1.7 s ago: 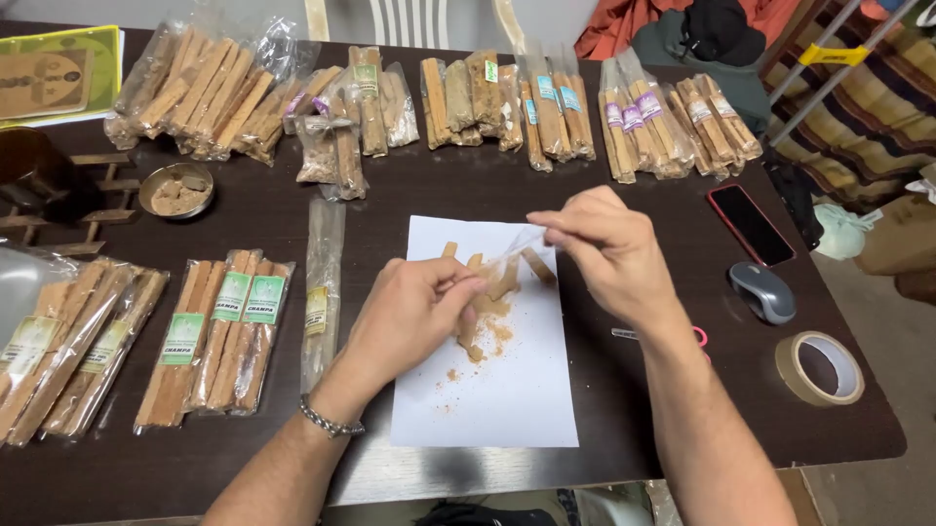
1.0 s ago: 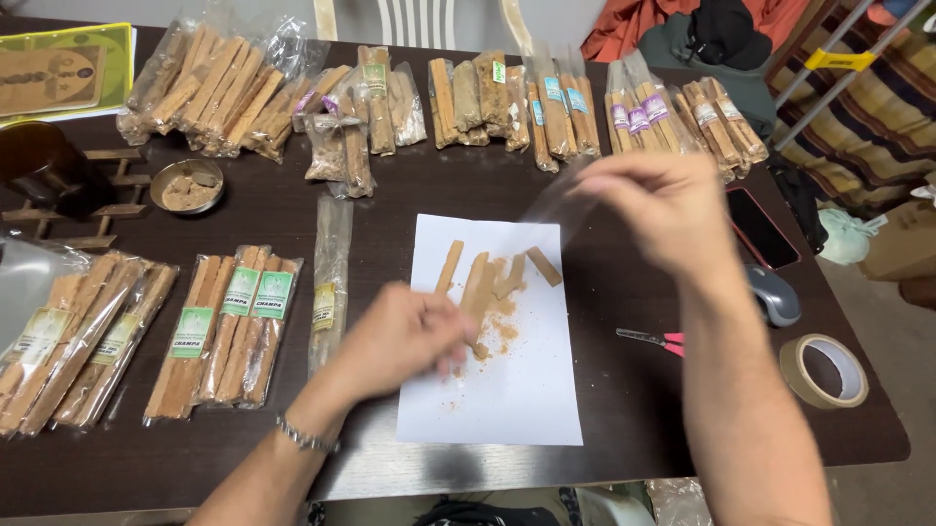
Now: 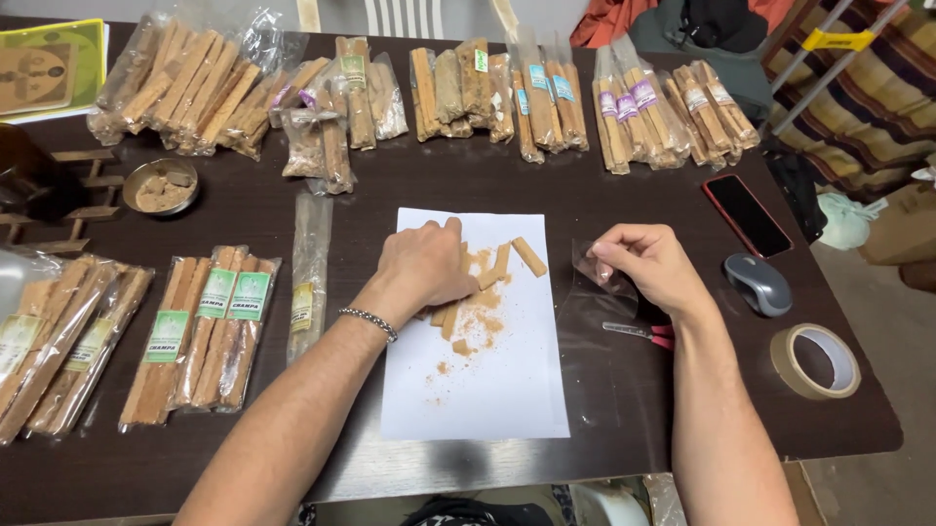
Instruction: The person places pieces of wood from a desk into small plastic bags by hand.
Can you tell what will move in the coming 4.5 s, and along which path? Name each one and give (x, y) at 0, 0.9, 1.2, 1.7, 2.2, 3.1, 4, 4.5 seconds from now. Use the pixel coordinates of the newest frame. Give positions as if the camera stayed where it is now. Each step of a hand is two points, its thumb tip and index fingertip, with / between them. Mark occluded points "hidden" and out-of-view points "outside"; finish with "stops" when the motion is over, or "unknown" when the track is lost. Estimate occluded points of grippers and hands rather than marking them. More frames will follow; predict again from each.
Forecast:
long tan wooden stick: hidden hidden (503, 366) (501, 356) (503, 349) (503, 347) (512, 341) (512, 341)
stubby tan wood piece: (490, 276) (490, 276) (490, 276) (490, 276) (478, 273) (470, 266) stops
left hand: (474, 283)/(447, 249) (514, 356)/(491, 319) (489, 415)/(502, 314) (508, 418)/(519, 328) (461, 263)/(463, 237) (494, 394)/(494, 346) (492, 416)/(519, 305) (485, 408)/(504, 284)

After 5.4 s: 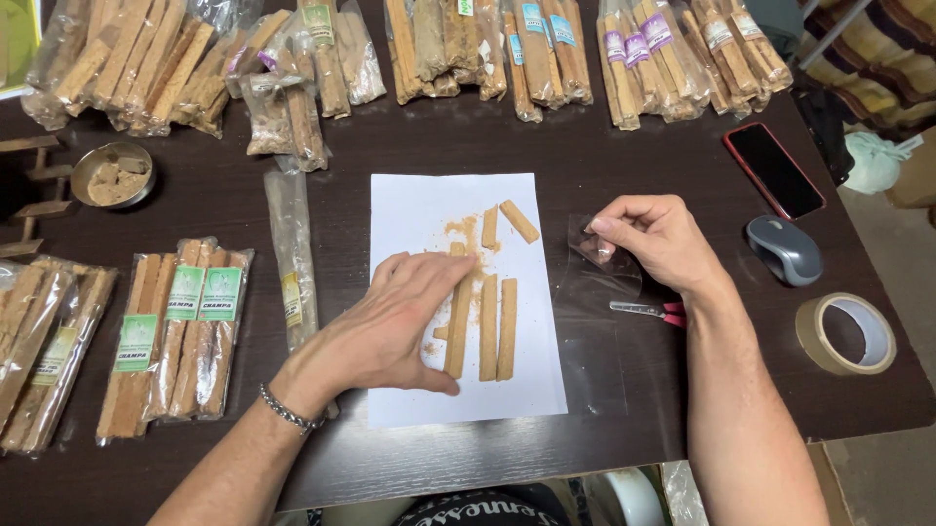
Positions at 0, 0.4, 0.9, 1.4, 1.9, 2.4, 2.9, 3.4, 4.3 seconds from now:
short tan wood piece with broken end: (490, 228) (490, 228) (490, 228) (498, 238) (514, 263) (513, 259) (513, 255) (510, 259) (513, 266)
left hand: (449, 397)/(478, 259) (466, 400)/(497, 265) (478, 392)/(487, 253) (493, 228)/(489, 232) (517, 256)/(508, 250) (518, 261)/(513, 261) (520, 249)/(522, 239) (516, 245)/(512, 235) (515, 253)/(536, 267)

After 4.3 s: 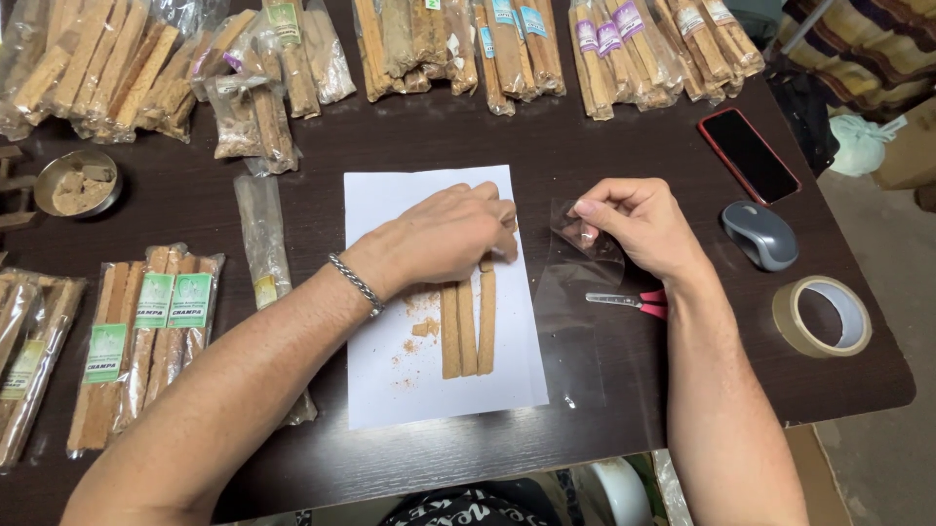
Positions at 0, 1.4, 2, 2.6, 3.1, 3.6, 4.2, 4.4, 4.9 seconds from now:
short tan wood piece: (509, 222) (458, 243) stops
tiny tan wood chip: (424, 329) (424, 329) (424, 329) (424, 329) (423, 326) (436, 236) stops
left hand: (486, 249)/(508, 262) (450, 225)/(453, 239) (416, 227)/(434, 228) (427, 256)/(450, 229) (415, 336)/(428, 324) (421, 227)/(441, 203) (384, 259)/(412, 214) (383, 283)/(405, 248) (418, 230)/(462, 198)

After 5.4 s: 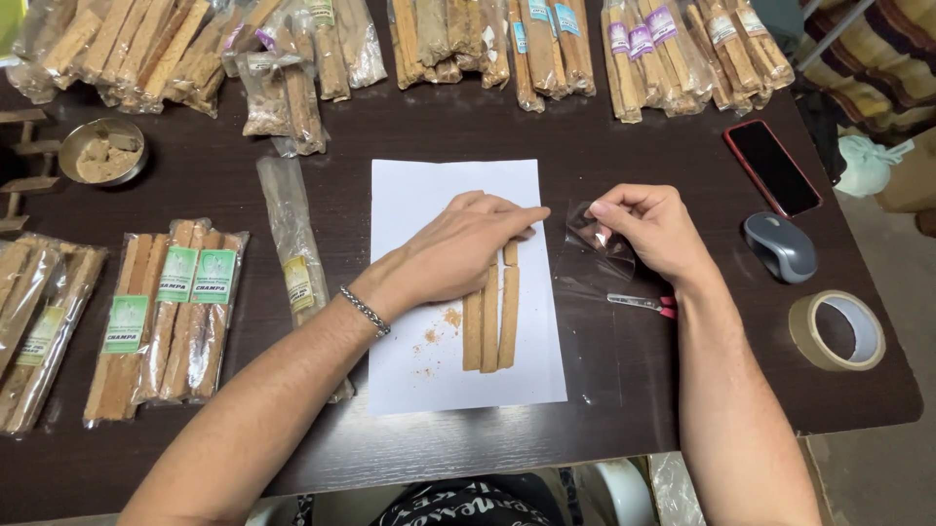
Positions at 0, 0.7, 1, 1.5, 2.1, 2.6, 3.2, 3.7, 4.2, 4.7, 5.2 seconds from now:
short tan wood piece with broken end: (510, 251) (518, 224) (521, 214) (526, 197) (511, 230) (515, 237) (510, 241) (507, 244) (508, 238) stops
left hand: (489, 231)/(542, 209) (529, 236)/(526, 234) (530, 207)/(534, 207) (523, 193)/(539, 182) (511, 195)/(514, 191) (505, 220)/(518, 229) (533, 194)/(541, 183) (517, 201)/(509, 199) (485, 220)/(514, 217) (445, 204)/(470, 185) (465, 205)/(492, 196)

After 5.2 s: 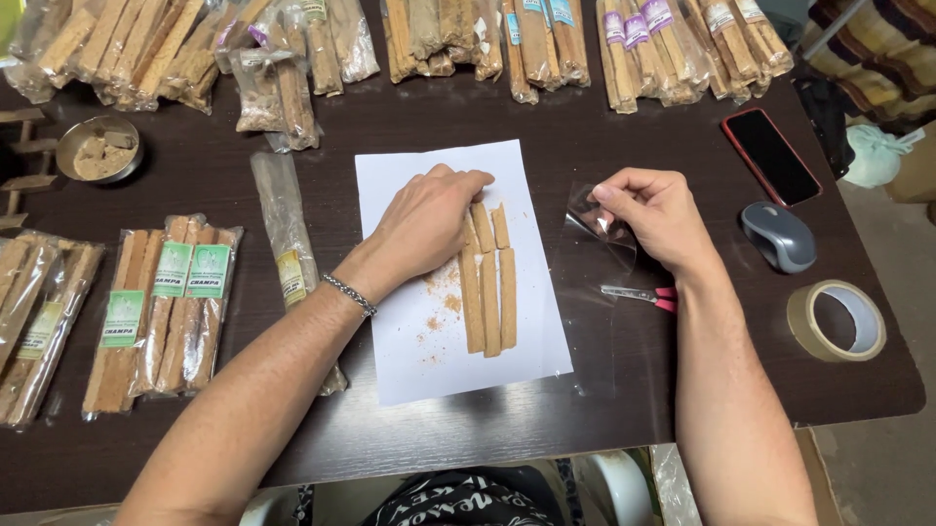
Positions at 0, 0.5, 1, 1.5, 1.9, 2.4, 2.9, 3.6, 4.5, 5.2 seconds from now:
left hand: (455, 199)/(483, 189) (494, 365)/(510, 276) (501, 362)/(507, 296) (430, 260)/(427, 217) (438, 282)/(457, 234) (448, 301)/(468, 238) (455, 309)/(471, 243) (432, 277)/(443, 227) (482, 208)/(475, 220) (479, 196)/(467, 207)
right hand: (592, 187)/(592, 200) (584, 194)/(582, 206) (574, 196)/(571, 208) (577, 192)/(575, 206) (579, 193)/(575, 206) (577, 192)/(575, 206) (578, 192)/(575, 204) (579, 190)/(576, 201) (584, 184)/(578, 197) (584, 185)/(577, 191)

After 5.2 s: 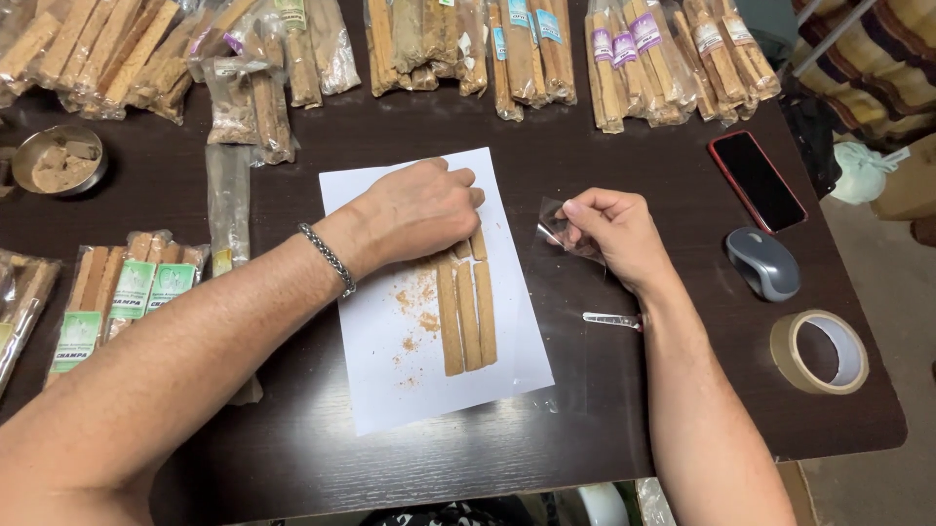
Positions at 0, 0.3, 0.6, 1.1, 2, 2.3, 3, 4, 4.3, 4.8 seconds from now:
short tan wood piece: (462, 248) (447, 232) (447, 232) (447, 232) (468, 232) (473, 235) hidden (483, 238) stops
short tan wood piece with broken end: (478, 244) (478, 244) (478, 246) (479, 195) hidden hidden hidden hidden hidden hidden
left hand: (457, 215)/(444, 226) (457, 190)/(445, 199) (487, 212)/(472, 222) (468, 180)/(464, 182) (463, 210)/(454, 221) (470, 218)/(458, 226) (484, 244)/(474, 237) (416, 212)/(419, 225) (404, 214)/(405, 215) (455, 206)/(457, 202)

